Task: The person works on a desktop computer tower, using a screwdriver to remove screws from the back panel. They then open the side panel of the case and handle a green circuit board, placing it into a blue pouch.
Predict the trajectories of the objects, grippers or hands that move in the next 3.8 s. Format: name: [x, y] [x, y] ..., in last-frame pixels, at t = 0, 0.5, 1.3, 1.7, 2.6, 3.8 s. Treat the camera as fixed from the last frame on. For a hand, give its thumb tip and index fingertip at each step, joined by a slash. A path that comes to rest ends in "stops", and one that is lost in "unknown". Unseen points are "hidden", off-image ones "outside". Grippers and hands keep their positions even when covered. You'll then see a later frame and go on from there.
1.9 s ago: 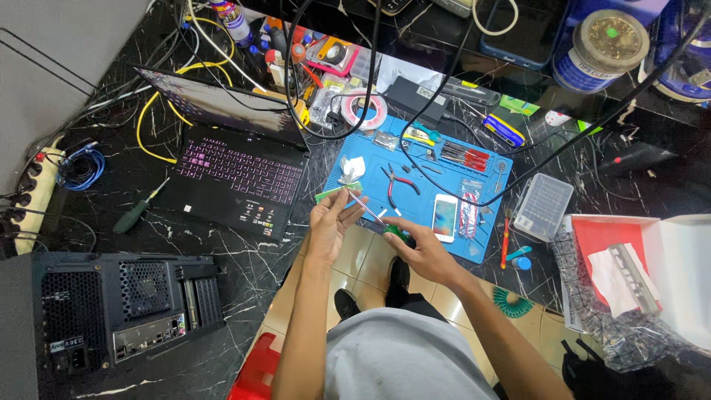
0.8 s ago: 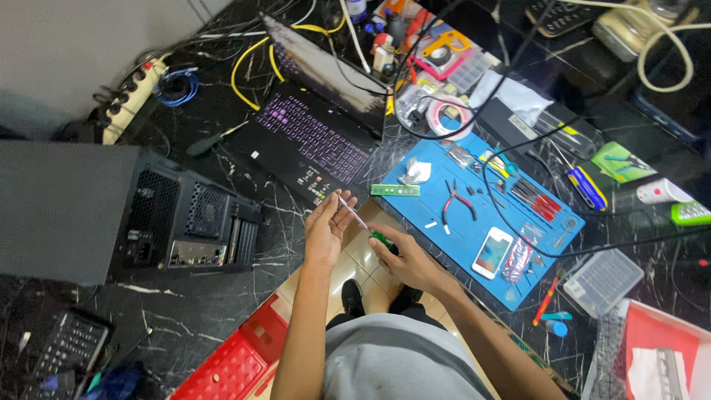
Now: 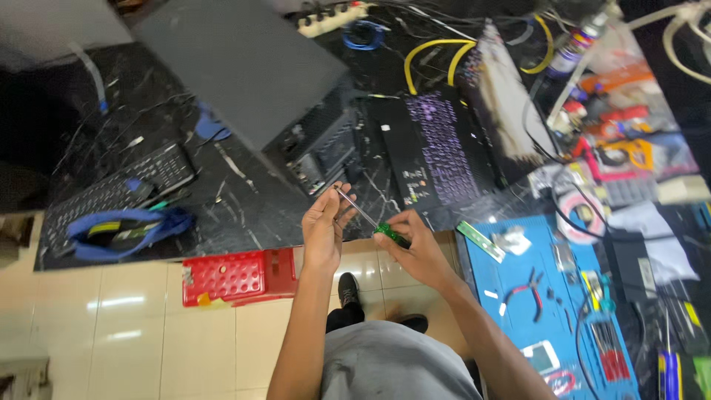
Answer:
green and black handled screwdriver: [378, 226] [343, 219] [332, 212] stops
small case screw: [336, 187] [297, 174] [295, 166] [293, 167] [287, 172] [284, 173]
left hand: [335, 192]/[339, 184] [293, 185]/[298, 175] [292, 176]/[295, 166] [291, 175]/[294, 167] [294, 182]/[300, 167] [307, 185]/[311, 177]
right hand: [378, 236]/[388, 226] [352, 248]/[350, 215] [338, 240]/[336, 209] [337, 240]/[334, 209] [335, 239]/[347, 226] [351, 224]/[343, 221]

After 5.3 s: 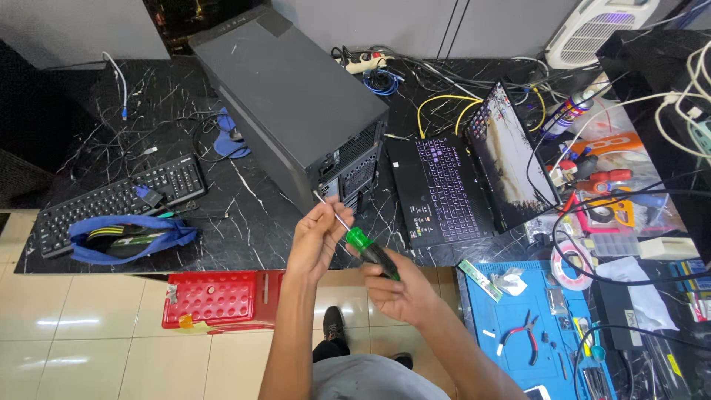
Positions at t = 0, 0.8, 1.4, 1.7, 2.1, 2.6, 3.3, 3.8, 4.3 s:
green and black handled screwdriver: [353, 233] [356, 233] [362, 243] [414, 267] [491, 359] outside outside [496, 370] [424, 322]
left hand: [332, 202]/[338, 199] [336, 207]/[339, 204] [343, 217]/[345, 212] [402, 240]/[402, 233] [496, 343]/[506, 323] [506, 331]/[507, 328] [511, 335]/[510, 335] [471, 308]/[472, 302] [357, 259]/[350, 254]
right hand: [373, 247]/[370, 260] [363, 260]/[365, 237] [371, 267]/[379, 241] [413, 290]/[416, 279] [481, 368]/[480, 370] outside outside [480, 388]/[474, 380] [415, 335]/[412, 332]

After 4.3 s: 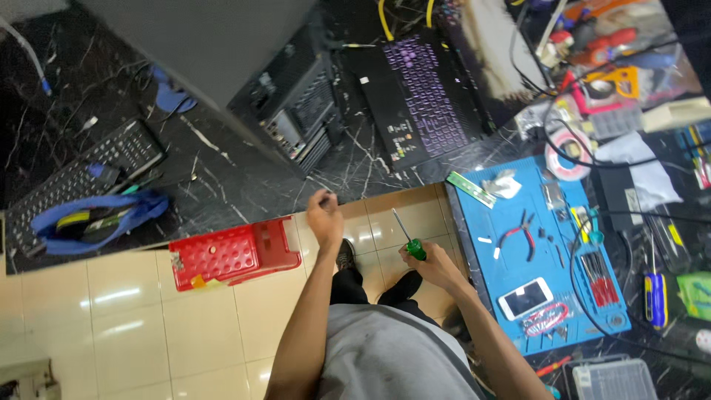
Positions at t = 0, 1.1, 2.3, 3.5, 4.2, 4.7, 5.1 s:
green and black handled screwdriver: [411, 243] [359, 209] [385, 223] [384, 210] [456, 240] [517, 295] [532, 323]
left hand: [334, 195]/[327, 191] [299, 170]/[297, 180] [363, 182]/[372, 183] [357, 172]/[362, 176] [441, 190]/[443, 192] [512, 238]/[511, 241] [542, 273]/[533, 274]
right hand: [404, 257]/[401, 255] [351, 222]/[354, 222] [376, 231]/[383, 245] [398, 210]/[391, 242] [471, 245]/[449, 267] [546, 305]/[502, 309] [547, 326]/[517, 334]

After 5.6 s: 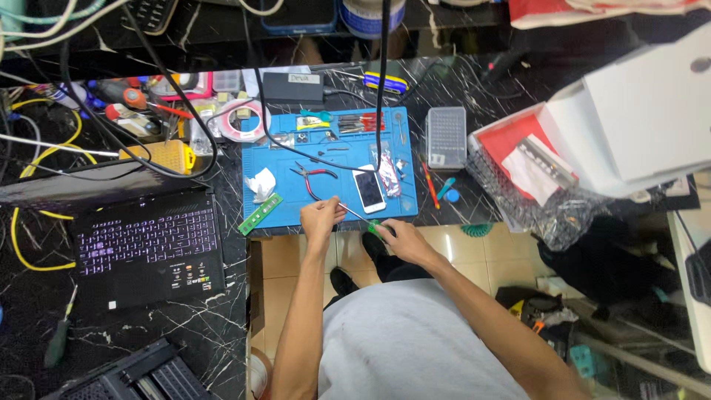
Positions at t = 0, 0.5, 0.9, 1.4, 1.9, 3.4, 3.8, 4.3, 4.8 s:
green and black handled screwdriver: [370, 224] [421, 242] [444, 244] [416, 229] [391, 230] [356, 234] [339, 242] [351, 245] [368, 239]
left hand: [340, 199]/[340, 202] [391, 193]/[381, 180] [396, 199]/[390, 180] [377, 208]/[357, 177] [319, 170]/[306, 159] [299, 224]/[292, 214] [287, 238]/[281, 233] [309, 166]/[306, 160] [303, 159]/[305, 159]
right hand: [378, 224]/[379, 227] [412, 256]/[424, 249] [437, 256]/[446, 249] [410, 242]/[419, 233] [387, 243]/[397, 235] [352, 248]/[366, 237] [340, 255]/[347, 250] [351, 259]/[357, 254] [366, 251]/[370, 248]

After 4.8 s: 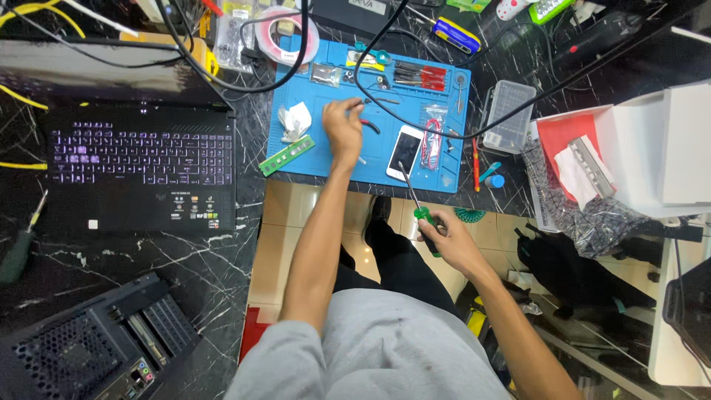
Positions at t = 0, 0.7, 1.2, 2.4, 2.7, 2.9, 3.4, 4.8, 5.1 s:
green and black handled screwdriver: [420, 209] [420, 200] [412, 196] [414, 182] [411, 184] [403, 185] [403, 189] [363, 213] [337, 231]
small black thumbscrew: [366, 101] [374, 180] [360, 182] hidden hidden hidden hidden hidden hidden
small dark screw: hidden hidden hidden hidden [349, 105] [345, 101] [336, 139] hidden hidden
left hand: [362, 101]/[363, 102] [370, 183]/[384, 173] [362, 187]/[369, 171] [364, 99]/[365, 107] [348, 115]/[353, 114] [327, 131]/[347, 103] [319, 142]/[339, 135] [336, 169]/[331, 157] [318, 188]/[309, 178]
right hand: [418, 222]/[418, 220] [418, 212]/[418, 210] [412, 209]/[412, 206] [414, 198]/[414, 195] [412, 200]/[412, 198] [401, 202]/[403, 198] [402, 204]/[404, 200] [363, 232]/[365, 225] [339, 246]/[340, 240]

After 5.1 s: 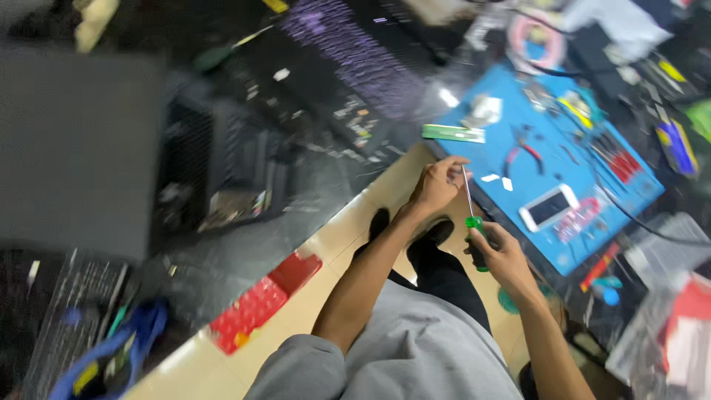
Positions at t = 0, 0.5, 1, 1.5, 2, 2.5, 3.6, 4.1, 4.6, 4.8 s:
green and black handled screwdriver: [473, 220] [368, 235] [366, 251] [380, 256] [506, 220] [546, 244] [618, 306] [606, 291] [516, 222] [469, 206]
small silver screw: hidden hidden hidden hidden hidden hidden hidden [599, 225] [479, 177] [428, 184]
left hand: [469, 176]/[468, 163] [331, 212]/[325, 211] [303, 238]/[309, 227] [336, 255]/[323, 246] [458, 182]/[461, 178] [517, 173]/[516, 173] [622, 243]/[614, 239] [600, 232]/[590, 228] [483, 179]/[473, 171] [431, 181]/[422, 174]
right hand: [468, 233]/[466, 229] [371, 250]/[375, 246] [370, 252]/[379, 258] [382, 252]/[398, 264] [509, 210]/[508, 237] [553, 237]/[543, 262] [631, 310]/[599, 307] [620, 296]/[591, 297] [523, 225]/[514, 232] [475, 206]/[471, 210]

